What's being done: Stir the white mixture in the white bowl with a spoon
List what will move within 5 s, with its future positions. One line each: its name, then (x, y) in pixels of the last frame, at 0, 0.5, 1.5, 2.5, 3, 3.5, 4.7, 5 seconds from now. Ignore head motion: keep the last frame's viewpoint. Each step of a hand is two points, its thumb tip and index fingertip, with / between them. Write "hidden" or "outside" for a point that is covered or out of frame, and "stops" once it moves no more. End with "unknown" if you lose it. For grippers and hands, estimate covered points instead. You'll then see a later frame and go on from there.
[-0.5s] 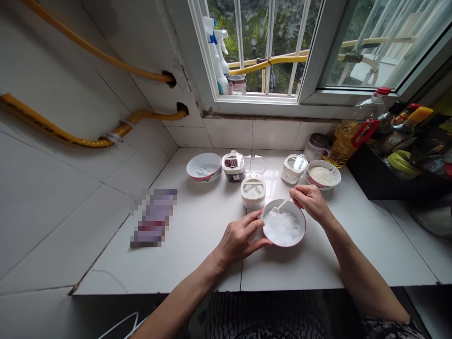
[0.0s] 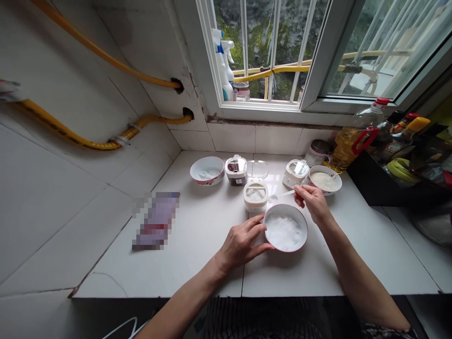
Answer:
small white plastic spoon: (282, 195) (270, 192) (281, 219) (282, 225) (286, 218) (283, 222) (271, 188) (282, 210)
right hand: (293, 184)/(296, 200) (284, 192)/(282, 199) (287, 204)/(291, 214) (283, 210)/(296, 221) (290, 202)/(301, 212) (286, 204)/(298, 215) (285, 188)/(281, 195) (292, 195)/(300, 210)

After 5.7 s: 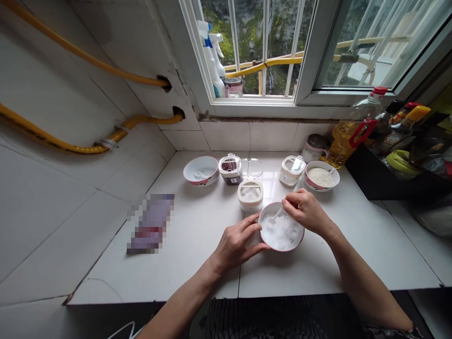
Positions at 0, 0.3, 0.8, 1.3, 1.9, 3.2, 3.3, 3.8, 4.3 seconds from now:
small white plastic spoon: (278, 213) (278, 215) (278, 213) (276, 214) (275, 214) (277, 188) (280, 199) (275, 211) (286, 212)
right hand: (283, 201)/(296, 214) (282, 203)/(294, 214) (284, 200)/(297, 210) (281, 202)/(296, 212) (280, 202)/(293, 212) (291, 182)/(293, 198) (292, 187)/(300, 203) (276, 204)/(276, 211) (284, 202)/(289, 213)

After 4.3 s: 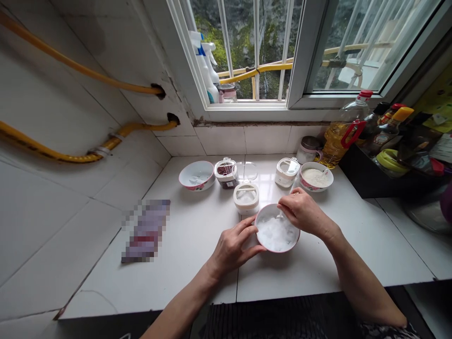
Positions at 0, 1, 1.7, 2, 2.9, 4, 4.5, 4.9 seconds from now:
small white plastic spoon: (281, 213) (291, 223) (285, 212) (279, 212) (277, 217) (269, 222) (274, 215) (276, 203)
right hand: (279, 203)/(285, 214) (286, 212)/(294, 223) (283, 201)/(287, 212) (281, 201)/(280, 211) (278, 203)/(275, 210) (271, 208)/(271, 215) (277, 201)/(278, 208) (280, 190)/(281, 194)

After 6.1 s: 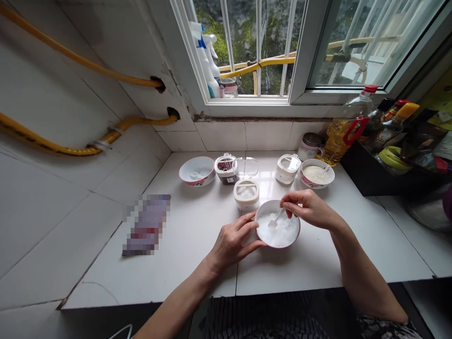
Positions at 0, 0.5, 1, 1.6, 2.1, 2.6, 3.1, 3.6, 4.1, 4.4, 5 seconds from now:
small white plastic spoon: (278, 218) (275, 216) (274, 214) (269, 185) (273, 199) (271, 213) (273, 212) (274, 211) (270, 213) (274, 210) (276, 209)
right hand: (281, 205)/(280, 213) (280, 203)/(279, 211) (278, 203)/(277, 210) (281, 183)/(278, 185) (285, 189)/(281, 192) (278, 203)/(274, 210) (280, 202)/(278, 209) (281, 200)/(279, 208) (277, 203)/(274, 209) (281, 199)/(280, 203) (284, 195)/(283, 200)

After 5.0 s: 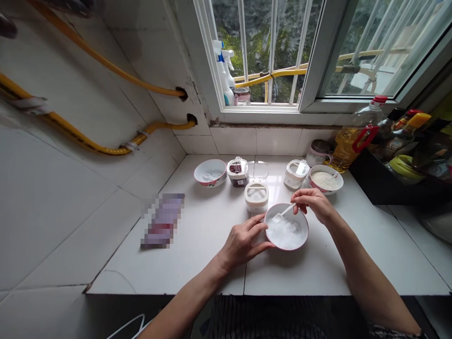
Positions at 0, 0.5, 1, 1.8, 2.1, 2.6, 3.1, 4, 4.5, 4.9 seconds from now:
small white plastic spoon: (285, 212) (281, 216) (284, 214) (281, 200) (282, 221) (285, 215) (276, 184) (262, 189) (276, 193) (286, 210)
right hand: (293, 199)/(292, 203) (287, 208)/(285, 213) (292, 200)/(291, 204) (294, 193)/(289, 195) (290, 209)/(285, 215) (292, 201)/(290, 205) (289, 181)/(286, 183) (277, 190)/(266, 195) (289, 184)/(285, 189) (295, 200)/(292, 206)

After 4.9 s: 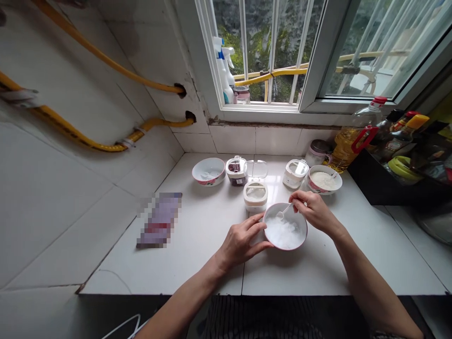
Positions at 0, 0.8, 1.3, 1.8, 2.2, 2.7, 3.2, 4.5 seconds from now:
small white plastic spoon: (285, 210) (287, 209) (265, 191) (282, 207) (280, 210) stops
right hand: (294, 200)/(291, 206) (295, 199)/(294, 202) (278, 191)/(272, 193) (292, 197)/(288, 202) (288, 199)/(285, 204) (289, 198)/(288, 203) (286, 202)/(282, 209) (287, 198)/(285, 202)

